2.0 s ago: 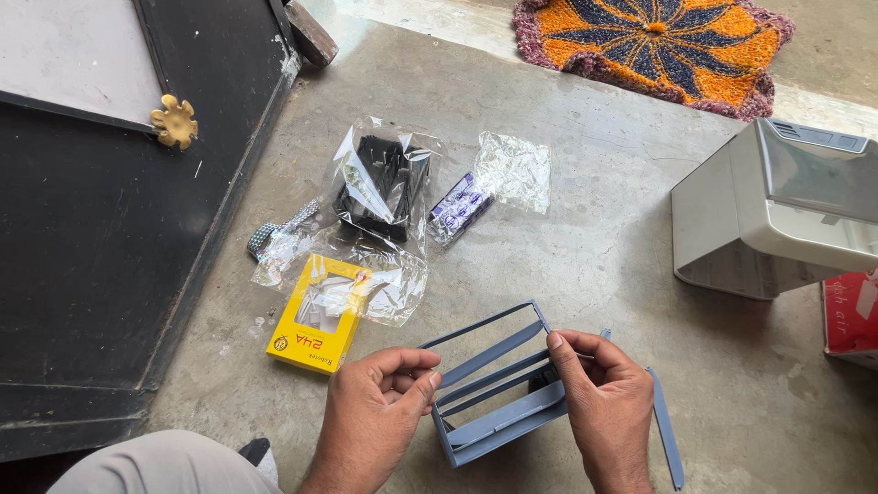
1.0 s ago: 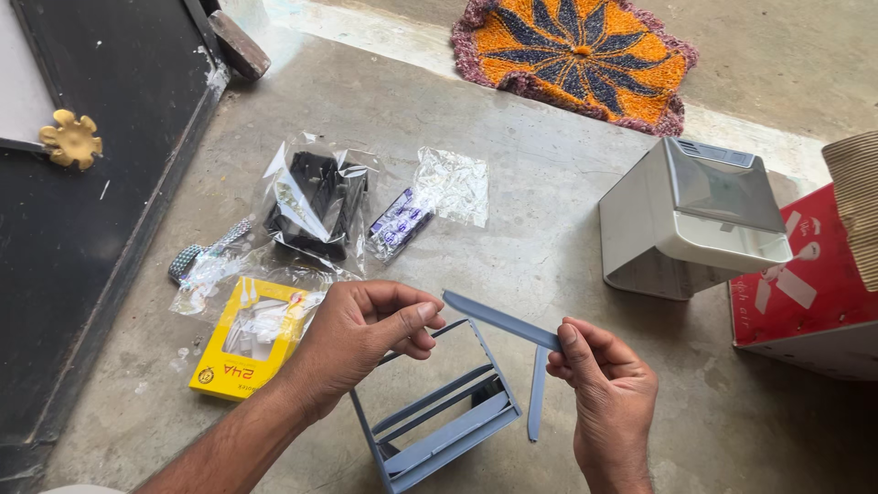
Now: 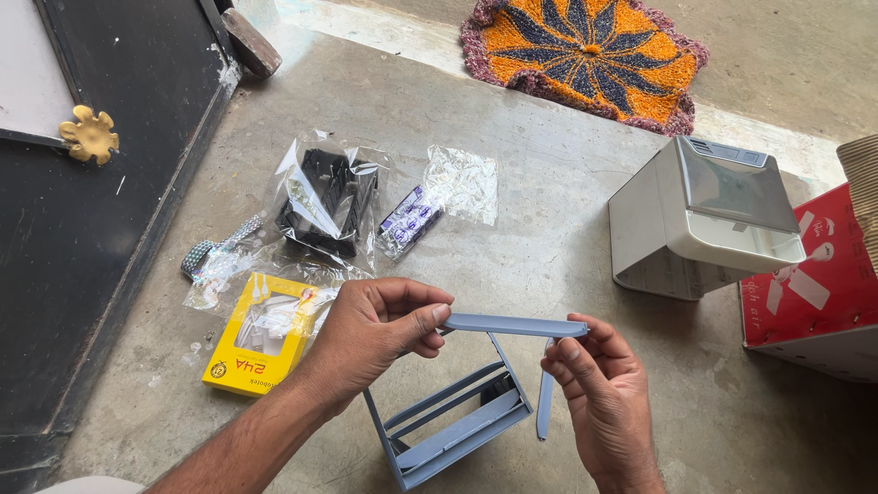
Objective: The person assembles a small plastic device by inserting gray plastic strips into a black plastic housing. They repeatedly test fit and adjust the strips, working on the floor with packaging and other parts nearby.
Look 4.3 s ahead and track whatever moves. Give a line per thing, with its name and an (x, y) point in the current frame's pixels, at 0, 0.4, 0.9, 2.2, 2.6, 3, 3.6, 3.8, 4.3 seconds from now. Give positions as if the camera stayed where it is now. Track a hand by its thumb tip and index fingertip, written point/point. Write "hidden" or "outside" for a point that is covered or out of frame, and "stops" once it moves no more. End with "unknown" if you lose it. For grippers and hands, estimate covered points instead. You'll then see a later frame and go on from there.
blue-gray plastic strip: (514, 325) (522, 331) (530, 329) (535, 344) (536, 333) (531, 329) (528, 330) (528, 330) (536, 332)
left hand: (441, 314)/(451, 308) (451, 332)/(457, 326) (446, 324)/(457, 319) (451, 331)/(457, 326) (455, 332)/(468, 325) (440, 301)/(465, 317) (434, 294)/(464, 318) (434, 294)/(466, 319) (463, 349)/(466, 337)
right hand: (569, 342)/(568, 321) (577, 338)/(564, 323) (577, 348)/(575, 333) (564, 364)/(566, 356) (568, 346)/(573, 311) (566, 342)/(562, 326) (565, 339)/(557, 334) (565, 339)/(557, 335) (555, 342)/(557, 312)

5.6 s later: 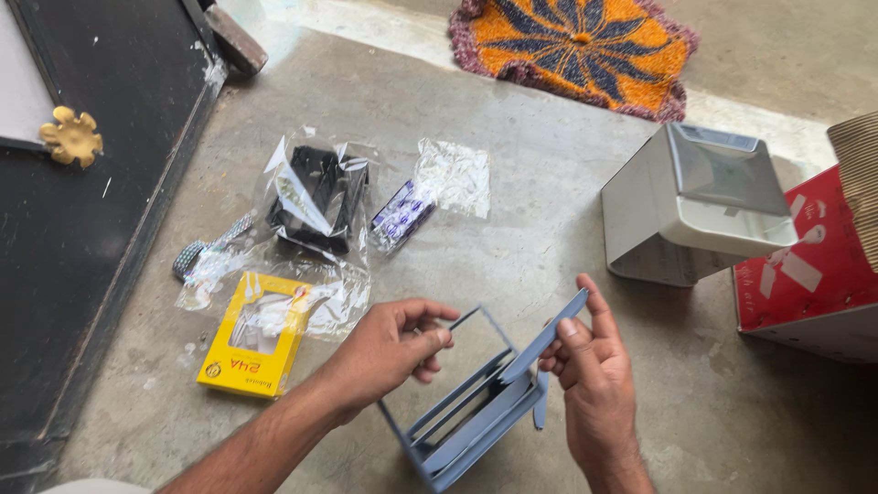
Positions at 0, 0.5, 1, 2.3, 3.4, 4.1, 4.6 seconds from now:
black plastic housing with blue-gray frame: (462, 405) (463, 385) (472, 353) (453, 361) (442, 423) (458, 442) (461, 441)
blue-gray plastic strip: (545, 338) (557, 336) (576, 334) (551, 326) (477, 405) (478, 362) (473, 367)
left hand: (446, 338)/(457, 322) (449, 330)/(457, 305) (451, 332)/(466, 311) (434, 295)/(452, 286) (430, 335)/(445, 330) (439, 353)/(453, 348) (424, 355)/(430, 351)
right hand: (567, 322)/(582, 285) (575, 326)/(598, 281) (598, 319)/(604, 282) (574, 322)/(578, 305) (480, 410)/(486, 398) (484, 370)/(487, 366) (477, 375)/(480, 373)

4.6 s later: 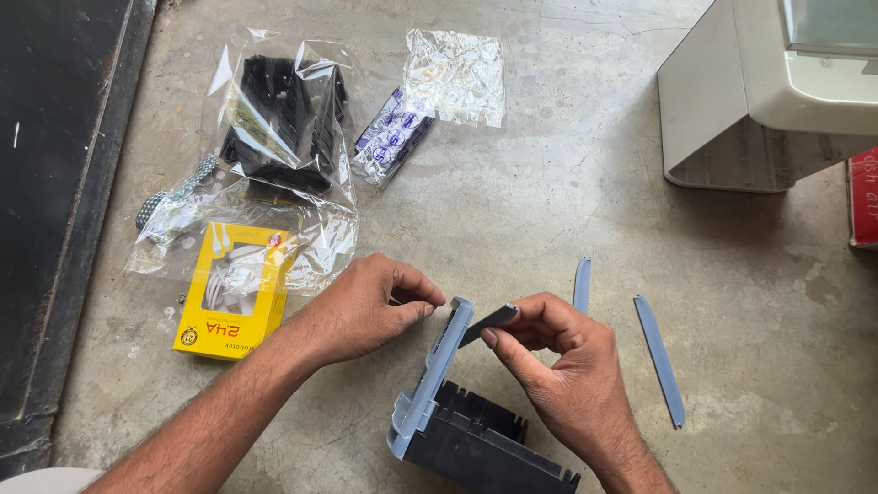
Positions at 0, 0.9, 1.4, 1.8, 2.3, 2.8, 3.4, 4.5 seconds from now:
blue-gray plastic strip: (484, 325) (486, 320) (481, 321) (509, 308) (501, 311) (476, 324) (471, 329) (522, 305)
left hand: (426, 311)/(436, 305) (420, 315)/(427, 310) (419, 316)/(427, 309) (437, 317)/(438, 326) (433, 310)/(441, 315) (432, 310)/(437, 312) (427, 339)/(435, 329) (436, 328)/(442, 321)
right hand: (489, 336)/(494, 333) (489, 333)/(494, 330) (483, 335)/(488, 330) (522, 308)/(532, 305) (511, 310)/(532, 291) (475, 339)/(476, 334) (474, 345)/(471, 330) (538, 296)/(535, 305)

